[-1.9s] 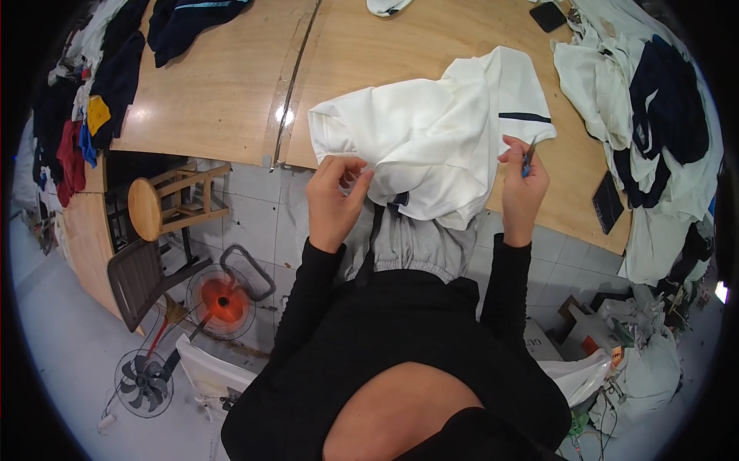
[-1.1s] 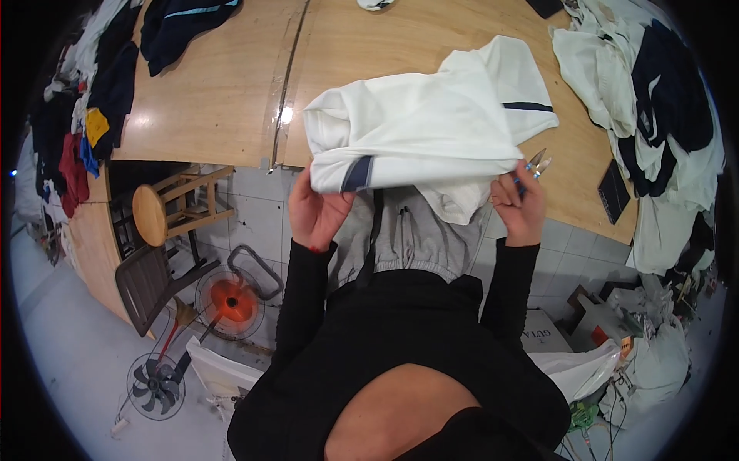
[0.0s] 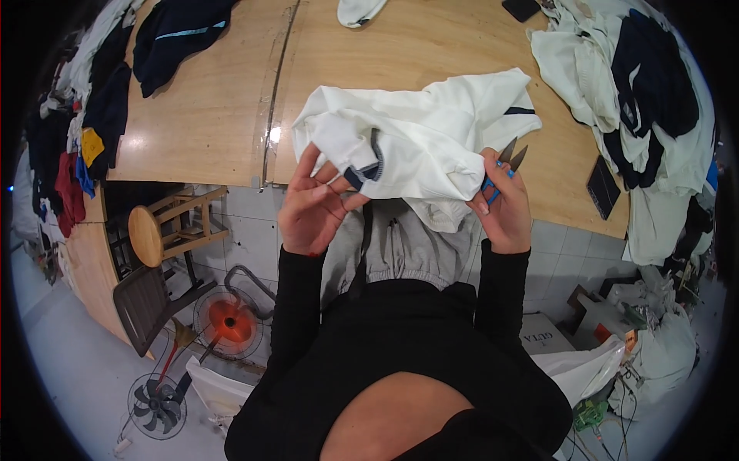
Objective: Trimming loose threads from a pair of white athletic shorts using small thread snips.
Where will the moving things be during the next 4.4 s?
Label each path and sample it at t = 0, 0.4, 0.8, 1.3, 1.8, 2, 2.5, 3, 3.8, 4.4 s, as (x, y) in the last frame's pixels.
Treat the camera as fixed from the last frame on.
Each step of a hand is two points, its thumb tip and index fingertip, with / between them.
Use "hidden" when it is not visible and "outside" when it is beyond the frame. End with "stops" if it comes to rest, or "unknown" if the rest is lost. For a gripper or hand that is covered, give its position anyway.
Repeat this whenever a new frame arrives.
white athletic shorts with navy stripes: (418, 144) (411, 141) (411, 139) (409, 132) (386, 124) (390, 123) (358, 20) (453, 82) (429, 109) (441, 106)
blue-handled thread snips: (502, 171) (497, 172) (499, 169) (496, 165) (469, 169) (482, 167) (530, 164) (550, 179) (490, 186) (478, 187)
left hand: (319, 187)/(323, 131) (338, 189)/(336, 128) (329, 175)/(325, 121) (296, 138)/(283, 118) (376, 134)/(388, 117) (274, 87)/(282, 75) unknown
right hand: (492, 157)/(485, 168) (490, 159)/(489, 176) (491, 156)/(490, 172) (482, 154)/(478, 160) (436, 167)/(432, 165) (454, 164)/(450, 162) (512, 152)/(507, 145) (552, 157)/(546, 151) (464, 174)/(465, 176) (471, 192)/(476, 168)

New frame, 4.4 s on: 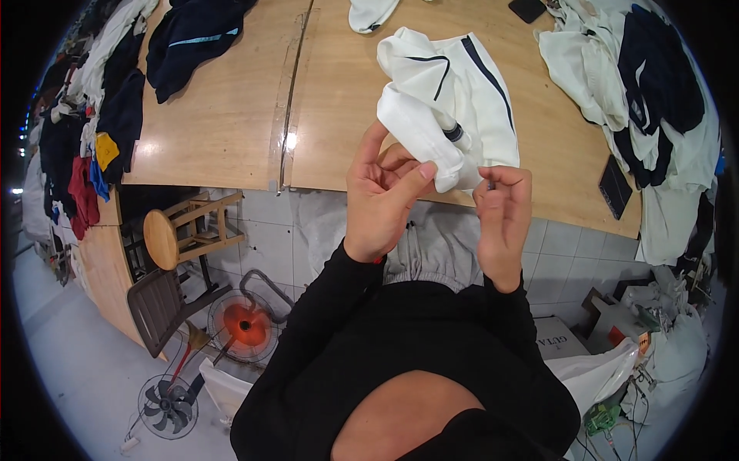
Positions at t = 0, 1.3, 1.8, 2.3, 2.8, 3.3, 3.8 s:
blue-handled thread snips: (490, 184) (494, 194) (473, 198) stops
left hand: (427, 164)/(395, 109) (424, 177)/(428, 166) (413, 164)/(409, 152) (414, 171)/(408, 157) (418, 171)/(412, 160) (415, 170)/(409, 159) (412, 169)/(406, 159)
right hand: (482, 188)/(487, 166) (468, 181)/(474, 180) (448, 199)/(467, 188) (448, 199)/(463, 193) stops

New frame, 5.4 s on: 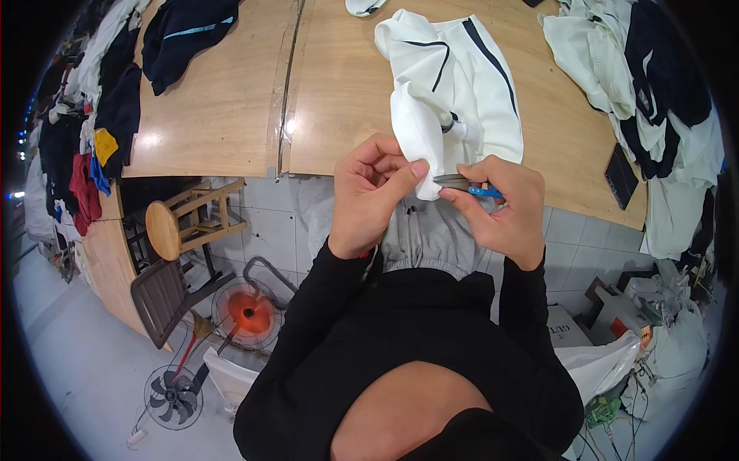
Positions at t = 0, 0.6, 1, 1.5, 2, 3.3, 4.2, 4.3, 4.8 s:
blue-handled thread snips: (469, 186) (465, 187) (478, 185) (464, 187) (461, 185) (534, 155) (484, 182) (471, 184) (465, 183)
left hand: (420, 168)/(414, 154) (420, 166)/(414, 152) (414, 164)/(407, 148) (423, 171)/(406, 153) (425, 173)/(408, 158) (412, 162)/(402, 147) (413, 167)/(377, 136) (411, 169)/(374, 136) (413, 172)/(382, 146)
right hand: (448, 196)/(469, 176) (448, 192)/(469, 176) (451, 187)/(474, 178) (436, 187)/(458, 183) (438, 184)/(456, 184) (491, 148)/(495, 143) (456, 178)/(480, 164) (443, 185)/(473, 167) (441, 184)/(473, 178)

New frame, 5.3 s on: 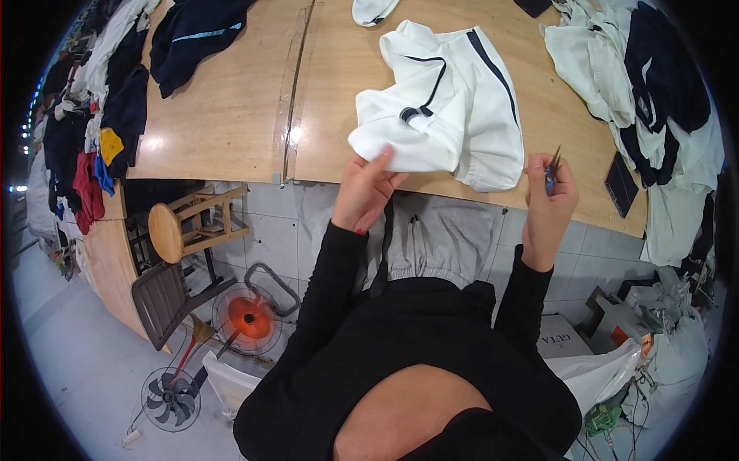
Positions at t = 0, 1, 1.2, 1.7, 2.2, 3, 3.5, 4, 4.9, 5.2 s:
white athletic shorts with navy stripes: (443, 109) (440, 101) (441, 99) (426, 103) (425, 74) (365, 92) (365, 107) (362, 126) (363, 112) (362, 111)
blue-handled thread snips: (552, 172) (535, 169) (526, 168) (564, 160) (625, 143) (492, 122) (514, 154) (533, 166) (487, 158) (484, 163)
left hand: (378, 142)/(390, 131) (382, 144)/(376, 134) (386, 124)/(373, 116) (320, 153)/(313, 144) (250, 72)/(258, 64) (421, 153)/(405, 146) (326, 161)/(329, 153) (291, 155)/(294, 138) (368, 184)/(365, 123) (371, 184)/(364, 123)
right hand: (533, 159)/(538, 159) (516, 156)/(511, 161) (508, 157)/(504, 162) (543, 147)/(538, 149) (597, 122)/(601, 114) (471, 111)/(478, 105) (504, 144)/(495, 147) (524, 153)/(511, 155) (471, 149)/(464, 157) (468, 152)/(459, 157)

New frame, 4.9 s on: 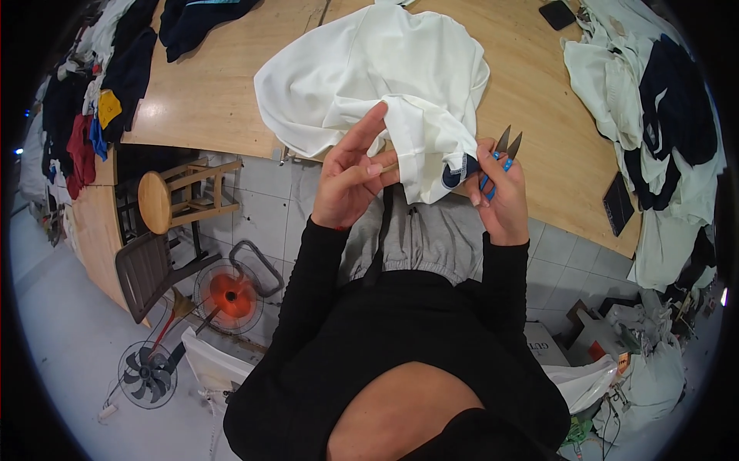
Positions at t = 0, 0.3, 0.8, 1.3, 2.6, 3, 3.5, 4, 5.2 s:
white athletic shorts with navy stripes: (381, 95) (380, 94) (380, 92) (379, 84) (380, 95) (371, 100) (369, 99) (379, 101) (367, 79)
blue-handled thread snips: (499, 159) (495, 163) (521, 159) (518, 166) (542, 151) (478, 153) (499, 170) (515, 189) (520, 144)
left hand: (378, 169)/(381, 107) (381, 169)/(380, 106) (381, 154)/(363, 93) (314, 128)/(308, 100) (397, 214)/(413, 191) (324, 166)/(329, 149) (299, 164)/(287, 156) (310, 149)/(300, 123) (319, 145)/(290, 123)
right hand: (484, 147)/(475, 155) (480, 150)/(471, 154) (499, 150)/(490, 143) (509, 147)/(500, 137) (518, 135)/(515, 138) (449, 153)/(453, 144) (486, 168)/(493, 161) (473, 207)/(493, 186) (493, 139)/(497, 141)

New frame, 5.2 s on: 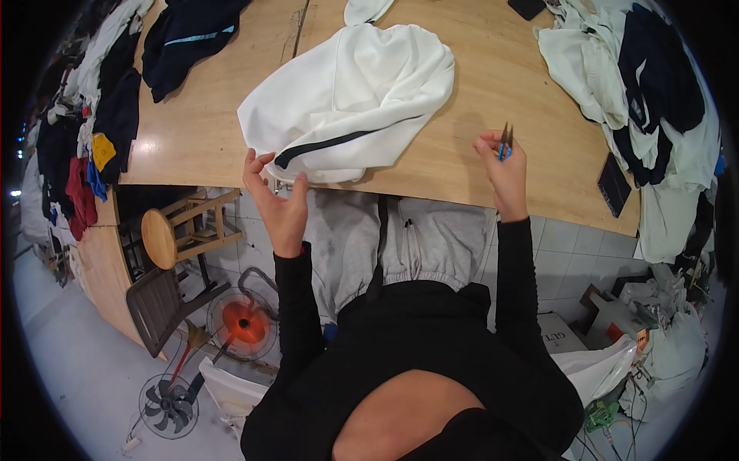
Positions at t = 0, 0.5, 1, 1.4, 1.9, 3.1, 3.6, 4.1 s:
white athletic shorts with navy stripes: (346, 101) (386, 101) (358, 127) (358, 126) (355, 116) (337, 130) (345, 135) (345, 140)
blue-handled thread snips: (506, 143) (545, 101) (532, 176) (530, 139) (531, 125) (532, 148) stops
left hand: (308, 172)/(278, 154) (337, 153)/(329, 143) (310, 169)/(293, 146) (392, 201)/(381, 159) (381, 196)/(376, 151) (389, 215)/(384, 197) (369, 171)/(364, 142) (373, 187)/(368, 164)
right hand: (478, 143)/(482, 144) (508, 86)/(508, 76) (524, 175)/(531, 167) (519, 147)/(530, 132) (517, 133)/(512, 134) (425, 138)/(417, 99) (445, 172)/(440, 139) (412, 200)/(405, 187)

